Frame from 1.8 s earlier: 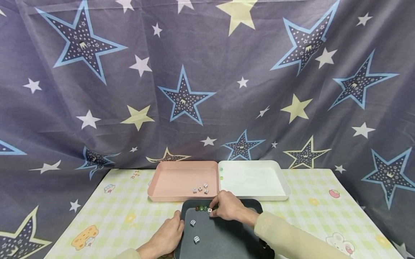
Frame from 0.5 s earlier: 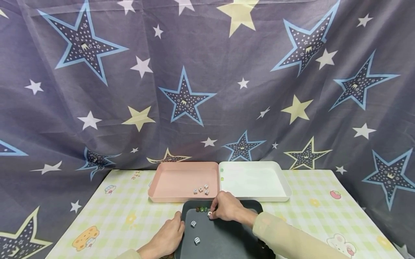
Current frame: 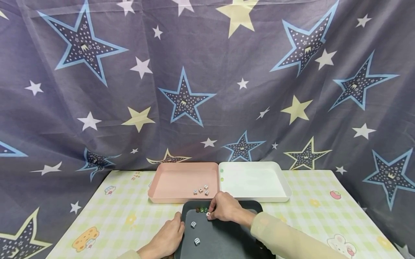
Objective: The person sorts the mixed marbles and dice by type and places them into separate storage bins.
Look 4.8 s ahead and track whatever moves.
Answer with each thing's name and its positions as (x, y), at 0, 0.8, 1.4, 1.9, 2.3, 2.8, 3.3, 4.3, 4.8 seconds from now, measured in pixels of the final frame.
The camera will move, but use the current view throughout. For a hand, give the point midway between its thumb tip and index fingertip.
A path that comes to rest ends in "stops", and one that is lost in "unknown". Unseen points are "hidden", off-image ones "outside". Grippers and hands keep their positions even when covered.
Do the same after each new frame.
white die: (208, 214) (208, 215) (208, 215) (206, 210) (205, 206) (205, 199) (205, 190) (204, 184) (203, 184)
right hand: (204, 216) (204, 217) (203, 217) (202, 212) (202, 208) (201, 199) (202, 191) (200, 187) (199, 184)

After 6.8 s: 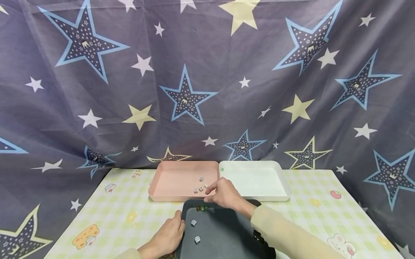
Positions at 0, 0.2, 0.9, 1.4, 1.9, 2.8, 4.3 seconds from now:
green glass marble: (206, 209) (206, 209) (206, 209) (206, 208) (207, 209) (211, 211) (217, 198)
right hand: (200, 196) (201, 199) (201, 208) (200, 210) (201, 209) (205, 215) (211, 199)

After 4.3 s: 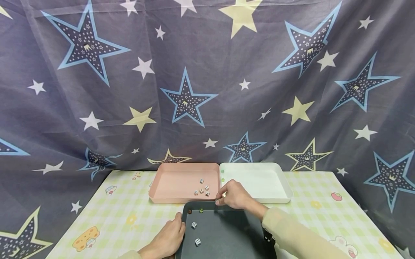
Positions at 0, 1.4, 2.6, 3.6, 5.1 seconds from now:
green glass marble: (218, 200) (233, 187) (223, 192) stops
right hand: (212, 201) (228, 187) (226, 188) (218, 200) (206, 207)

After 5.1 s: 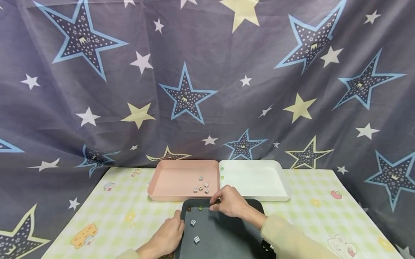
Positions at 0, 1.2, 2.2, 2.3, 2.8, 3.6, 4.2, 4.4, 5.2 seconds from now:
yellow-green glass marble: (200, 208) (200, 208) (200, 208) (200, 208) (201, 209) (208, 211) (220, 208) stops
right hand: (206, 205) (199, 208) (196, 210) (195, 210) (195, 210) (202, 213) (212, 211) (215, 211) (218, 210)

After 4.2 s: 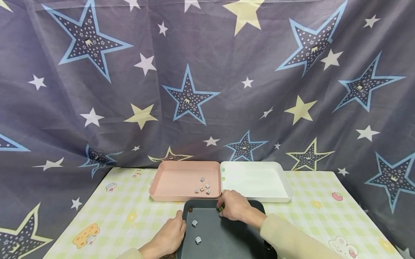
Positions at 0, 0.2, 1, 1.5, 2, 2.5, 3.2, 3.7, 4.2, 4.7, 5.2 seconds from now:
yellow-green glass marble: (221, 209) (223, 209) (224, 210) (224, 213) (225, 214) (225, 206) (232, 191) (240, 185) (243, 185) (244, 186) (232, 182)
right hand: (214, 211) (216, 211) (220, 211) (219, 214) (219, 214) (219, 205) (224, 191) (231, 185) (234, 185) (234, 185) (235, 180)

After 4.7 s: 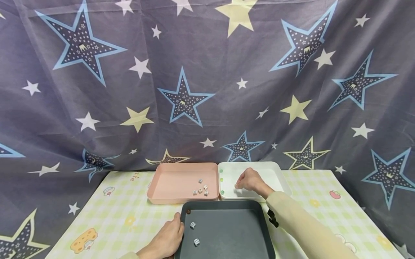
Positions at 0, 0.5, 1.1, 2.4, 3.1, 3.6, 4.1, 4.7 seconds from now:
yellow-green glass marble: (236, 186) (221, 183) stops
right hand: (232, 186) (233, 181) (225, 186) (198, 210) (193, 219) (190, 222) (188, 224) (189, 225)

